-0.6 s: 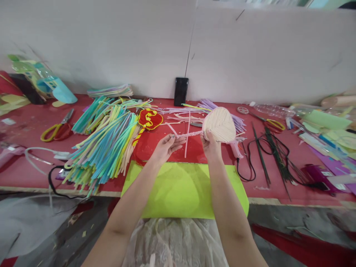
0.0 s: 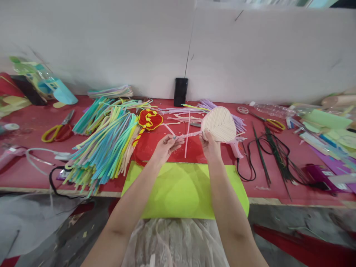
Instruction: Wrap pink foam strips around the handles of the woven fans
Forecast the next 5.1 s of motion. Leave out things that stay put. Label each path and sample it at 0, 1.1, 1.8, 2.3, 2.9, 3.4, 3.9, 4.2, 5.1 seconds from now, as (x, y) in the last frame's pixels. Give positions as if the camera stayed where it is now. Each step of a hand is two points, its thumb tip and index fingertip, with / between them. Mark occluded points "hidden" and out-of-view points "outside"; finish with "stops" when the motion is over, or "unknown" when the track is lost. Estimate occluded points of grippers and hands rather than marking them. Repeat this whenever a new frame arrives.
cream and lilac woven fan: (217, 125) (220, 125) (223, 124) stops
pink fuzzy strip: (171, 131) (171, 131) (174, 133) (186, 146) (183, 146) (179, 142) (177, 137) (176, 134) (180, 135)
left hand: (176, 138)/(174, 139) (176, 138)/(174, 140) (179, 141)/(178, 139) (181, 145)/(183, 142) (182, 144)/(181, 138) (179, 143)/(179, 139) (179, 141)/(178, 136) (179, 142)/(177, 134) (179, 142)/(180, 137)

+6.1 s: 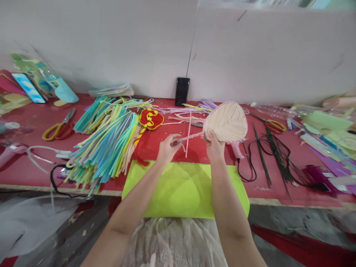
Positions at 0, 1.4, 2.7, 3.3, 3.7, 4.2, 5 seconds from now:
pink fuzzy strip: (183, 145) (179, 134) (183, 143) (178, 141) (175, 141) (175, 139) (176, 137)

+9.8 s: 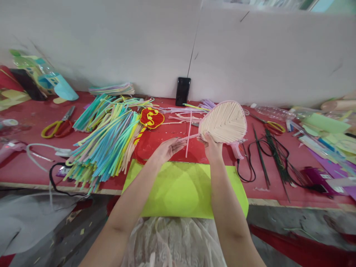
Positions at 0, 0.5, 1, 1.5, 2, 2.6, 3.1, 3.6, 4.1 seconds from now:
cream and lilac woven fan: (222, 123) (222, 122) (222, 123) (223, 124) (222, 123) (222, 124) (222, 124) (222, 124) (217, 118)
left hand: (177, 140)/(181, 139) (179, 142)/(180, 142) (179, 138)/(177, 142) (183, 140)/(180, 140) (181, 140)/(179, 141) (180, 138)/(180, 140) (181, 140)/(180, 139) (183, 143)/(180, 143) (184, 143)/(181, 144)

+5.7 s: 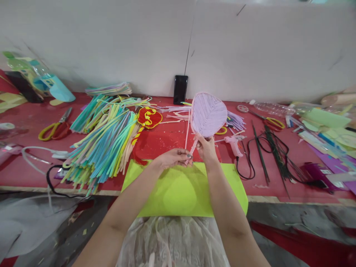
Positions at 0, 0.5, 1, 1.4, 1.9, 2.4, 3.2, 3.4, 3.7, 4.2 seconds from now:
cream and lilac woven fan: (208, 116) (211, 116) (211, 116) (225, 121) (233, 129) (238, 126) (215, 112) (213, 112) stops
right hand: (196, 134)/(198, 137) (195, 132)/(197, 137) (196, 131)/(196, 137) (208, 143)/(194, 137) (209, 147)/(200, 145) (206, 144)/(205, 147) (201, 137)/(200, 141) (199, 136)/(199, 139) (198, 135)/(198, 138) (198, 134)/(199, 136)

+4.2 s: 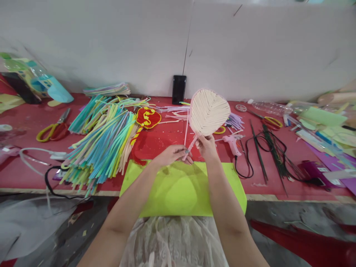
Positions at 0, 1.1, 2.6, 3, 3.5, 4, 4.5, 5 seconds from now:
cream and lilac woven fan: (209, 113) (216, 113) (176, 102) (167, 99) (179, 103) (212, 117) (217, 117) (218, 117)
long pink fuzzy strip: (186, 131) (186, 131) (186, 131) (187, 132) (234, 148) (218, 130) (242, 135) (237, 132)
left hand: (190, 152)/(188, 157) (188, 149)/(188, 153) (174, 135)/(172, 138) (172, 134)/(172, 136) (178, 139)/(175, 141) (181, 141)/(187, 149) (182, 143)/(186, 149) (184, 145)/(186, 147)
right hand: (197, 134)/(197, 136) (200, 130)/(199, 134) (185, 144)/(187, 143) (188, 141)/(187, 142) (196, 130)/(192, 133) stops

